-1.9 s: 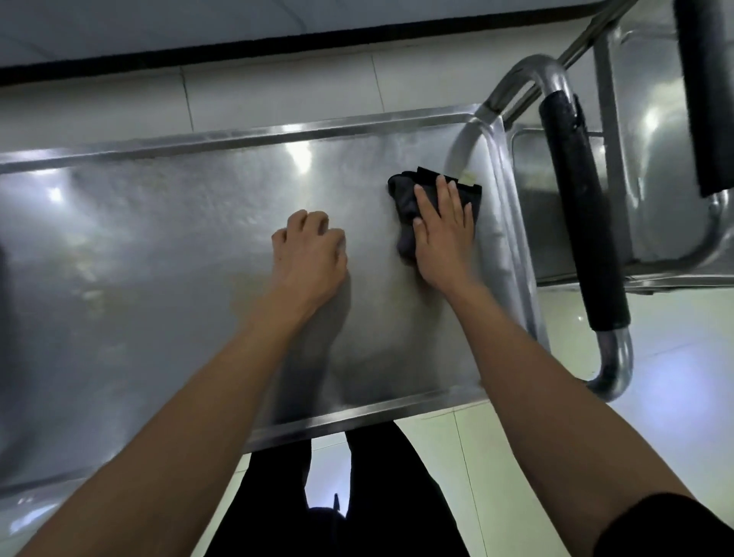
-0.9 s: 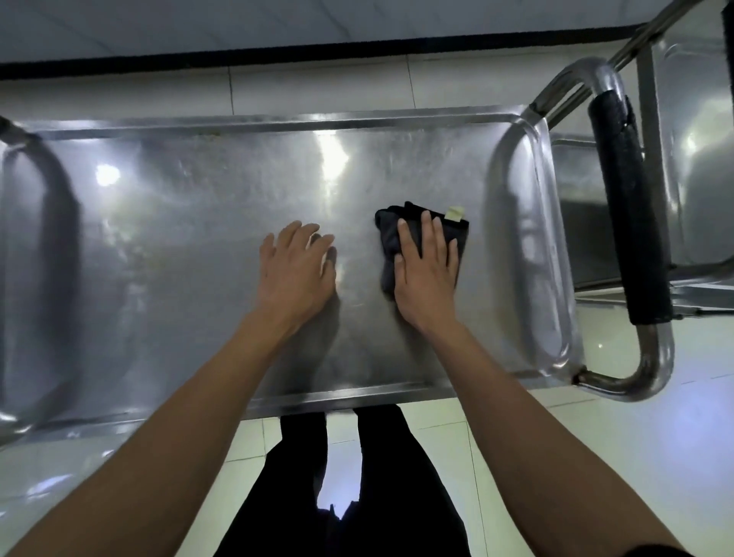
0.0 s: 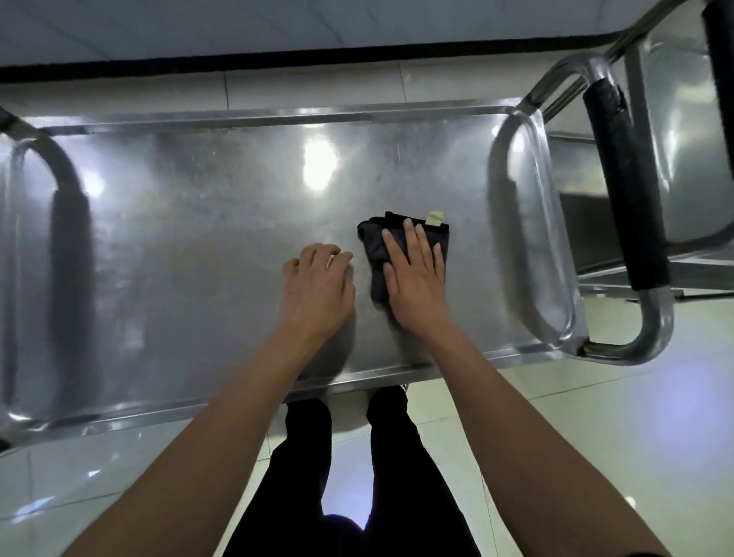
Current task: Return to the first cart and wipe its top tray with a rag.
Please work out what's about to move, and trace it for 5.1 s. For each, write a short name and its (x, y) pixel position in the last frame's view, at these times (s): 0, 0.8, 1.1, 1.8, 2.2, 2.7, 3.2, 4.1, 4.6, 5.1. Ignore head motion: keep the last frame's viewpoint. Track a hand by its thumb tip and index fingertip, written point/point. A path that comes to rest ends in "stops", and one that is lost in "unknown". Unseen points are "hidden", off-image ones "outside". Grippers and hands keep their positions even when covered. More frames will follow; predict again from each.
dark folded rag with a pale tag: (403, 253) (551, 281) (531, 303) (341, 333) (406, 339) (538, 316) (475, 272) (313, 180) (300, 153) (203, 148)
left hand: (346, 275)/(344, 260) (434, 278)/(423, 274) (426, 292)/(418, 278) (288, 364)/(291, 350) (339, 352)/(337, 341) (456, 316)/(450, 309) (422, 298)/(417, 286) (225, 223)/(228, 207) (186, 194)/(185, 177) (79, 211)/(74, 194)
right hand: (389, 263)/(390, 230) (534, 289)/(540, 257) (511, 311)/(520, 279) (325, 348)/(325, 310) (394, 353)/(396, 317) (522, 325)/(529, 293) (458, 284)/(461, 251) (297, 182)/(301, 158) (289, 164)/(291, 139) (195, 165)/(192, 131)

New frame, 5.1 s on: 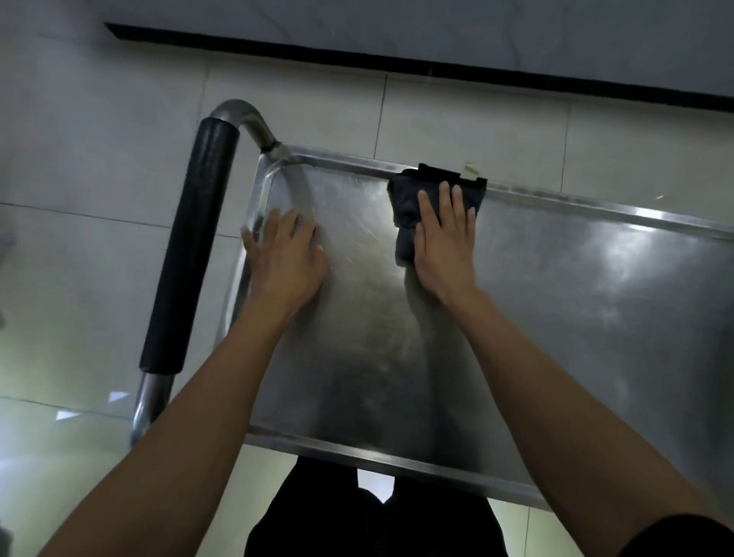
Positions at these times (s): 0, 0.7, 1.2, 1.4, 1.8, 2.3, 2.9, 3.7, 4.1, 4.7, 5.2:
dark folded rag with a pale tag: (434, 210) (309, 190) (488, 256) (560, 289) (532, 293) (371, 266) (298, 271) (527, 368) (443, 351) (247, 299) (340, 371)
left hand: (317, 247)/(311, 226) (284, 253)/(278, 227) (412, 295)/(407, 268) (461, 315)/(461, 291) (422, 322)/(415, 298) (276, 322)/(264, 300) (261, 335)/(252, 303) (404, 389)/(400, 361) (310, 381)/(302, 356) (247, 400)/(242, 360) (276, 419)/(271, 394)
right hand: (422, 225)/(427, 190) (307, 204)/(304, 174) (479, 273)/(487, 241) (549, 304)/(559, 273) (514, 308)/(525, 275) (354, 288)/(361, 253) (296, 291)/(289, 257) (511, 383)/(521, 347) (424, 368)/(434, 331) (241, 323)/(230, 289) (334, 391)/(331, 355)

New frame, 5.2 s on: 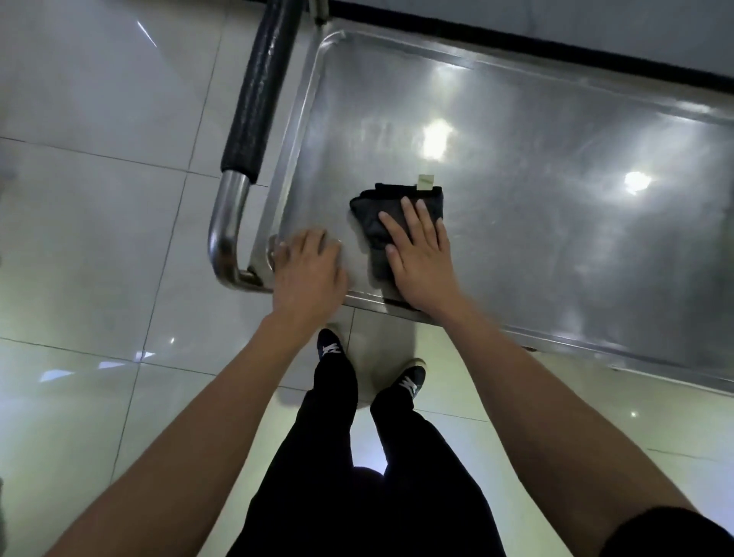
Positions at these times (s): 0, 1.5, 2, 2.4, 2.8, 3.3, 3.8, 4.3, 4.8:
dark folded rag with a pale tag: (398, 229) (286, 228) (352, 232) (404, 204) (385, 140) (338, 55) (322, 89) (298, 203) (298, 262)
left hand: (339, 267)/(332, 249) (262, 325)/(272, 312) (312, 299)/(315, 283) (366, 243)/(362, 234) (340, 215)/(327, 196) (335, 224)/(323, 196) (334, 227)/(320, 201) (311, 313)/(305, 299) (293, 309)/(290, 299)
right hand: (392, 246)/(388, 215) (269, 252)/(268, 214) (343, 248)/(343, 215) (401, 221)/(395, 189) (382, 157)/(372, 130) (322, 65)/(318, 41) (315, 109)/(303, 84) (300, 223)/(277, 203) (312, 278)/(284, 265)

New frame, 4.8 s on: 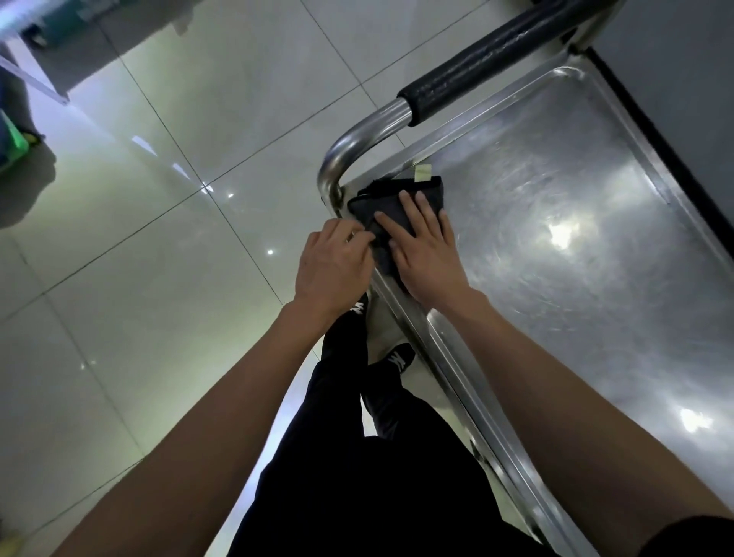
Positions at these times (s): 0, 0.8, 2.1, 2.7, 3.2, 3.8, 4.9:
dark folded rag with a pale tag: (397, 219) (591, 142) (480, 266) (604, 215) (642, 198) (504, 327) (709, 238)
left hand: (362, 250)/(366, 240) (505, 176)/(499, 171) (486, 190)/(492, 175) (530, 184)/(530, 188) (531, 196)/(545, 183) (576, 253)/(614, 241) (578, 256)/(610, 229)
right hand: (395, 241)/(384, 213) (574, 149)/(589, 126) (459, 264)/(487, 248) (580, 214)/(610, 198) (623, 195)/(651, 180) (480, 328)/(511, 316) (683, 232)/(718, 220)

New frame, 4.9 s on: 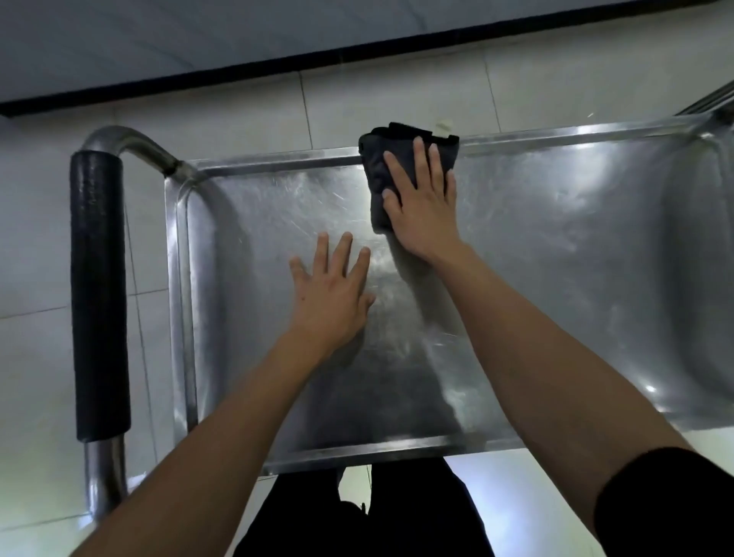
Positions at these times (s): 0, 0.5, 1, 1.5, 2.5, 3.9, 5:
dark folded rag with a pale tag: (407, 173) (467, 379) (480, 361) (472, 169) (525, 403) (586, 322) (600, 139)
left hand: (371, 290)/(360, 246) (398, 300)/(403, 266) (422, 279)/(422, 253) (426, 277)/(419, 245) (454, 334)/(451, 308) (498, 290)/(487, 249) (558, 278)/(537, 253)
right hand: (392, 192)/(394, 155) (450, 395)/(461, 358) (463, 374)/(473, 337) (458, 185)/(464, 150) (510, 423)/(517, 382) (570, 342)/(575, 302) (585, 152)/(590, 114)

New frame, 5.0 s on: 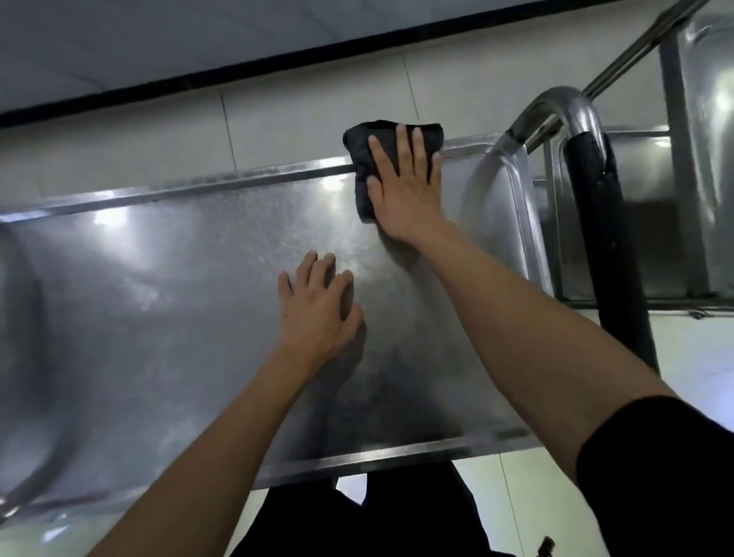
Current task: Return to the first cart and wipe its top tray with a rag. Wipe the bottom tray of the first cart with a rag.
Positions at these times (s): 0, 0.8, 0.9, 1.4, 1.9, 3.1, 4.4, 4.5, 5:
dark folded rag with a pale tag: (391, 164) (481, 413) (482, 411) (482, 231) (494, 197) (384, 488) (275, 409) (277, 393) (275, 382)
left hand: (355, 306)/(343, 280) (408, 298)/(411, 273) (417, 302)/(416, 282) (410, 300)/(409, 284) (409, 301)/(413, 278) outside/(286, 541) (208, 462)/(206, 438) (204, 455)/(200, 431) (199, 437)/(195, 420)
right hand: (375, 179)/(380, 140) (463, 433)/(476, 393) (465, 431)/(478, 391) (464, 245)/(472, 207) (474, 210)/(482, 174) (385, 511)/(374, 478) (274, 410)/(275, 390) (272, 401)/(274, 380) (272, 390)/(265, 371)

